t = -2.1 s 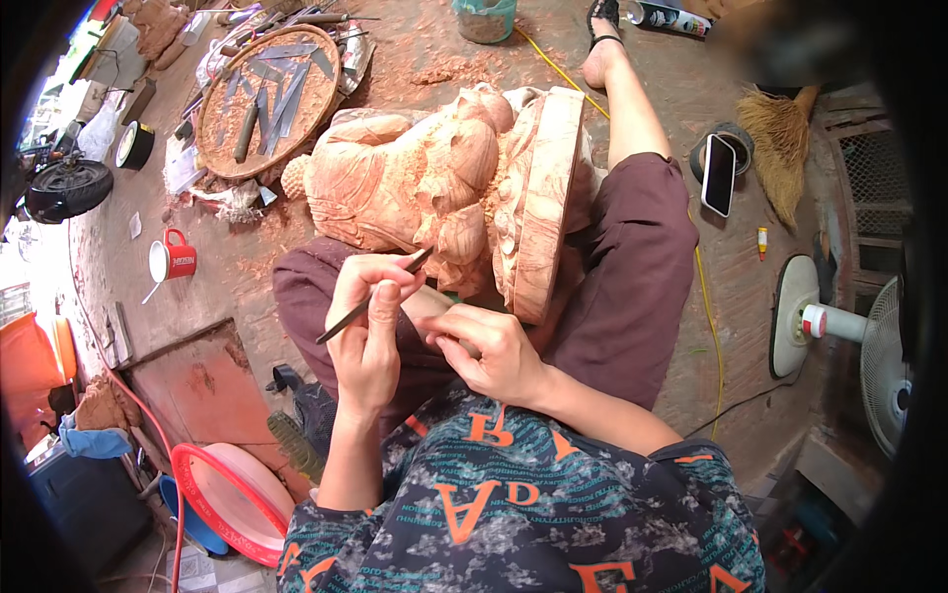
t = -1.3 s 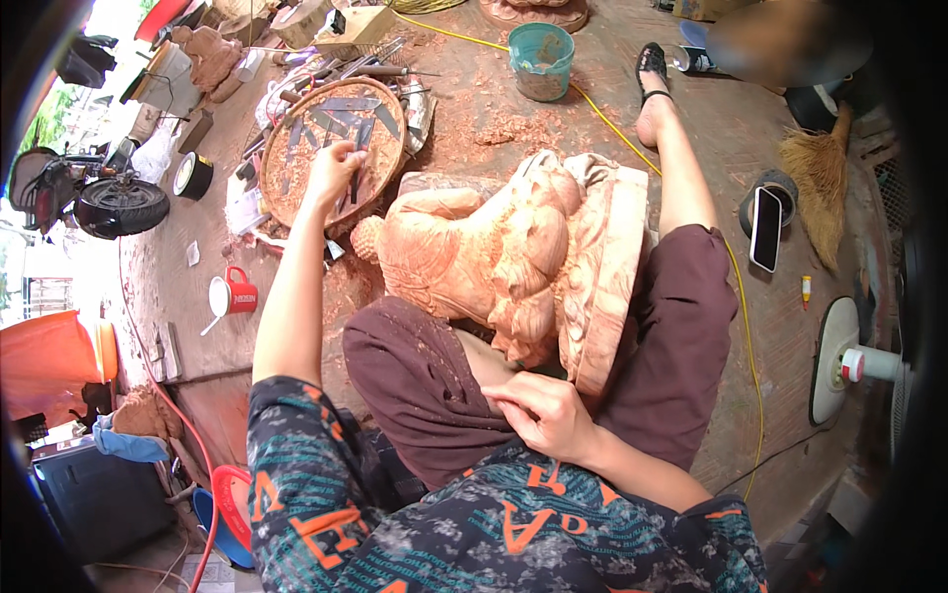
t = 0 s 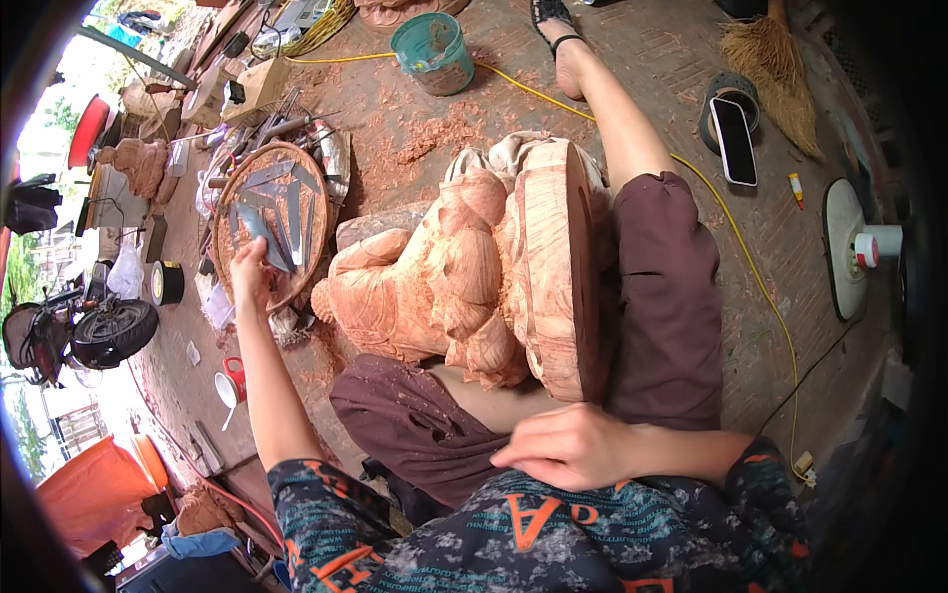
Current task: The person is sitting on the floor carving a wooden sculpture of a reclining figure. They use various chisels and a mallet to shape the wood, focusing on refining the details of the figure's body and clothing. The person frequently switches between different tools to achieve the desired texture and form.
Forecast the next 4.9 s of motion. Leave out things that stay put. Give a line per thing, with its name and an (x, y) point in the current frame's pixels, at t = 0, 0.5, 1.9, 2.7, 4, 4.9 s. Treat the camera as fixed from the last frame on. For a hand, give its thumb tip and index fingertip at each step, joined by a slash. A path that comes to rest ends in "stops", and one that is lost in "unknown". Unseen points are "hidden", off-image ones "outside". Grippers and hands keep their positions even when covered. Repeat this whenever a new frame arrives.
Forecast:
wide pointed steel scraper blade: (261, 236) (441, 123) (482, 114) (425, 158) (414, 245) (474, 178)
left hand: (260, 235)/(265, 236) (457, 129)/(461, 108) (501, 133)/(504, 130) (462, 212)/(458, 202) (450, 269)/(461, 269) (494, 222)/(473, 222)
right hand: (519, 469)/(500, 463) (470, 168)/(466, 155) (486, 187)/(470, 172) (486, 231)/(446, 211) (440, 266)/(416, 243) (491, 234)/(462, 195)

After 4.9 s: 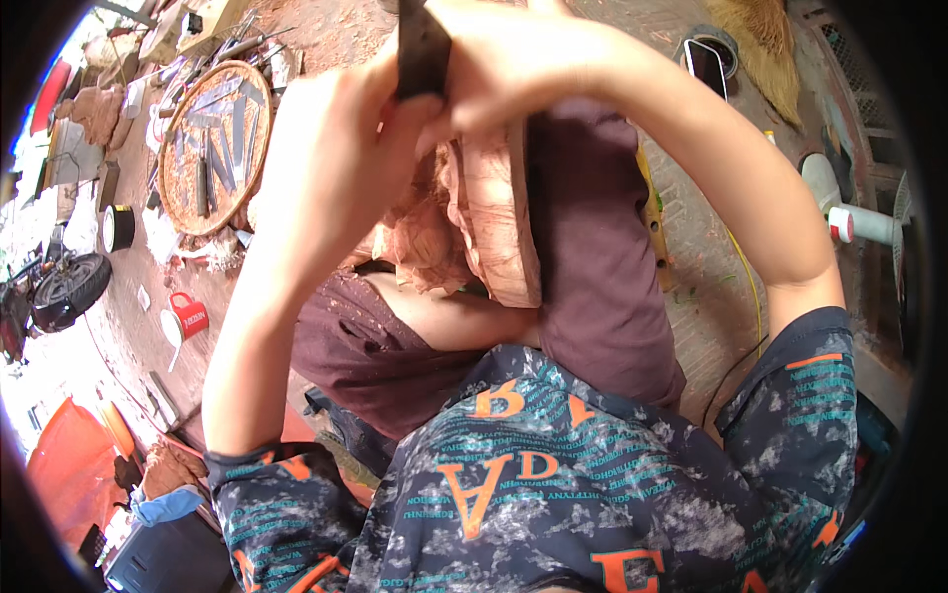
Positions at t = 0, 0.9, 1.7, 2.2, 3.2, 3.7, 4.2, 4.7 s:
wide pointed steel scraper blade: (422, 62) (379, 60) (350, 109) (349, 74) (354, 46) (354, 31) (342, 110) (319, 86)
left hand: (440, 103)/(416, 103) (396, 90)/(388, 77) (368, 135)/(364, 101) (388, 106)/(386, 84) (380, 76)/(382, 51) (384, 61)/(379, 35) (382, 126)/(384, 109) (355, 119)/(360, 104)
right hand: (438, 126)/(410, 87) (415, 124)/(372, 102) (409, 135)/(339, 127) (378, 142)/(329, 114) (395, 140)/(362, 93) (405, 117)/(346, 94) (390, 144)/(349, 102) (397, 115)/(384, 100)

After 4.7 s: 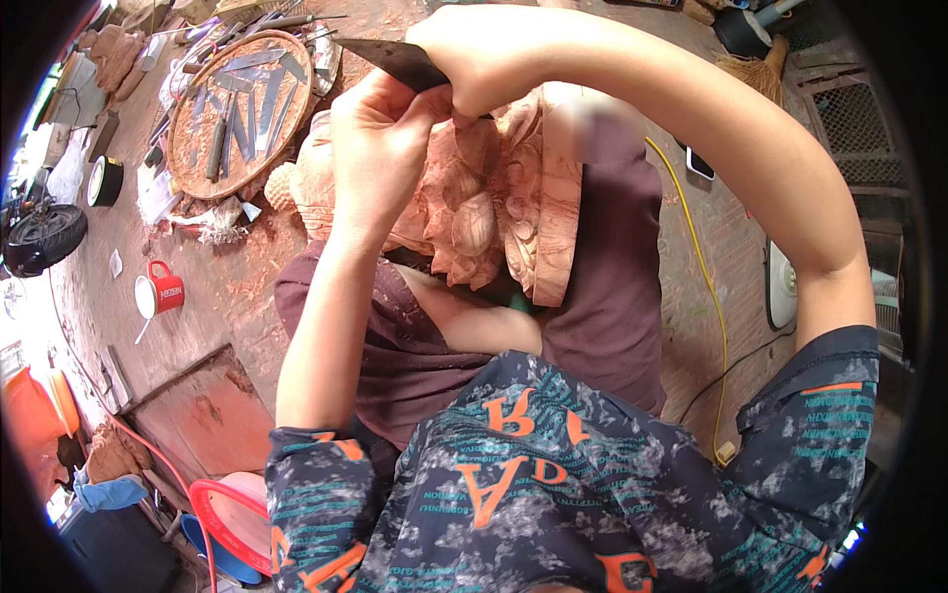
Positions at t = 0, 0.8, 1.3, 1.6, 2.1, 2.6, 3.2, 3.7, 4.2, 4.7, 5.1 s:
wide pointed steel scraper blade: (409, 67) (392, 103) (488, 34) (483, 34) (553, 29) (485, 60) (534, 87) (387, 81) (290, 95) (208, 115) (548, 194)
thin steel sharpening rod with dark handle: (218, 142) (218, 142) (218, 142) (218, 142) (218, 142) (218, 142) (218, 142) (218, 142) (218, 142) (218, 120) (629, 170)
left hand: (441, 102)/(449, 92) (428, 115)/(428, 107) (493, 70)/(487, 64) (493, 67)/(488, 53) (442, 5)/outside (480, 96)/(488, 94) (500, 123)/(509, 110) (430, 140)/(446, 143) (309, 105)/(292, 88) (218, 120)/(199, 118) (569, 234)/(545, 174)
right hand: (464, 112)/(452, 97) (466, 138)/(437, 117) (486, 111)/(465, 80) (487, 121)/(458, 87) (536, 43)/(506, 59) (486, 105)/(495, 79) (483, 108)/(513, 96) (473, 44)/(466, 49) (473, 63)/(442, 66) (653, 98)/(632, 78) (631, 159)/(606, 153)

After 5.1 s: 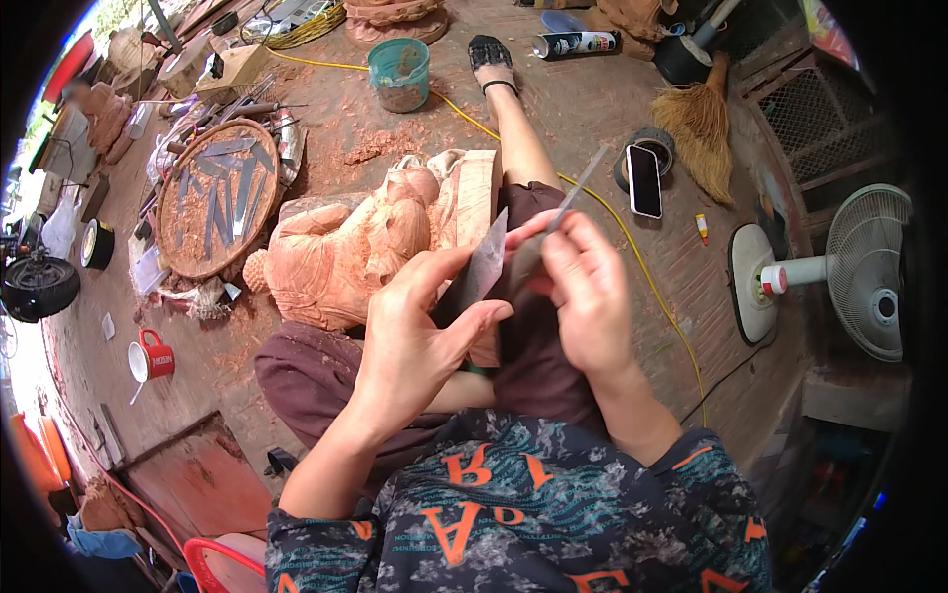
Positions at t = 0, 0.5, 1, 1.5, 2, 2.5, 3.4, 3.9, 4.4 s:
thin steel sharpening rod with dark handle: (544, 242) (528, 257) (523, 278) (521, 284) (522, 285) (519, 232) (526, 272) (520, 254) (520, 224)
left hand: (498, 306)/(474, 254) (469, 305)/(448, 265) (474, 312)/(457, 267) stops
right hand: (546, 230)/(523, 228) (530, 260)/(527, 253) (523, 279)/(523, 269) (522, 283)/(525, 274) (526, 282)/(529, 276) (526, 238)/(524, 233) (528, 267)/(528, 258) (526, 255)/(525, 247) (520, 230)/(524, 221)

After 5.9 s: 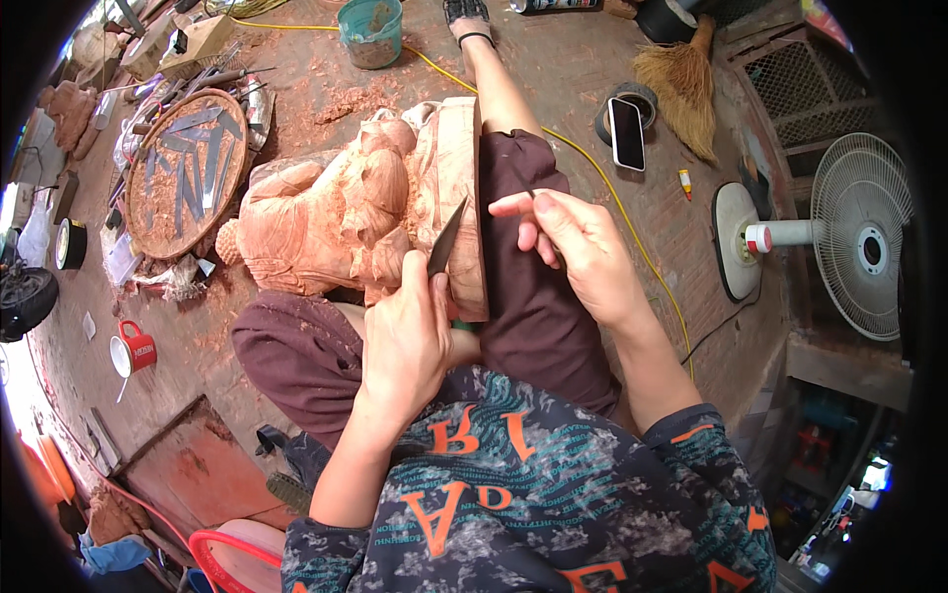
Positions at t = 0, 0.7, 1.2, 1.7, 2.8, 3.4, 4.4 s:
wide pointed steel scraper blade: (443, 248) (455, 243) (458, 239) (460, 237) (462, 248) hidden hidden
thin steel sharpening rod with dark handle: (539, 212) (471, 240) (467, 246) (468, 241) (495, 195) (487, 237) (489, 229)
left hand: (437, 278)/(425, 272) (461, 269)/(444, 252) (463, 267)/(444, 243) (466, 268)/(447, 254) (468, 274)/(450, 273) (452, 285)/(439, 278) (455, 284)/(445, 278)
right hand: (534, 198)/(495, 212) (476, 242)/(485, 233) (471, 244)/(484, 246) (475, 240)/(485, 241) (493, 199)/(504, 199) (499, 234)/(502, 232) (499, 225)/(488, 211)

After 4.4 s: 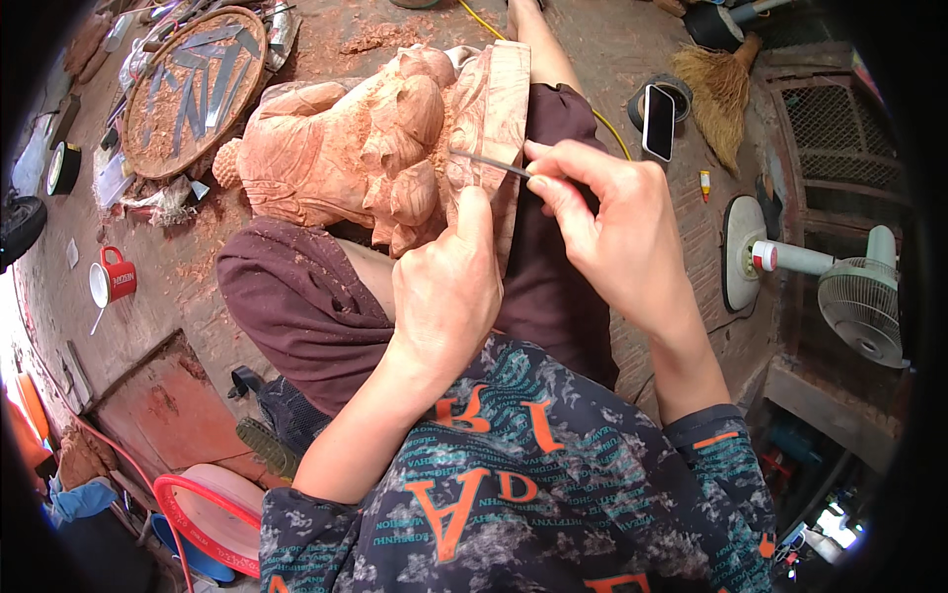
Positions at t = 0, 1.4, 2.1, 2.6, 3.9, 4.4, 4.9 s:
wide pointed steel scraper blade: hidden hidden (481, 234) (173, 116) hidden hidden hidden
thin steel sharpening rod with dark handle: (533, 176) (544, 171) (541, 207) hidden hidden hidden hidden
left hand: (480, 232)/(472, 222) (478, 233)/(474, 225) (523, 272)/(486, 227) (195, 129)/(184, 127) (450, 11)/(424, 36) (478, 49)/(479, 52) (487, 58)/(450, 74)
right hand: (545, 175)/(536, 157) (553, 172)/(558, 170) (547, 144)/(521, 135) (472, 197)/(461, 184) (452, 65)/(456, 32) (443, 74)/(461, 60) (462, 79)/(474, 81)

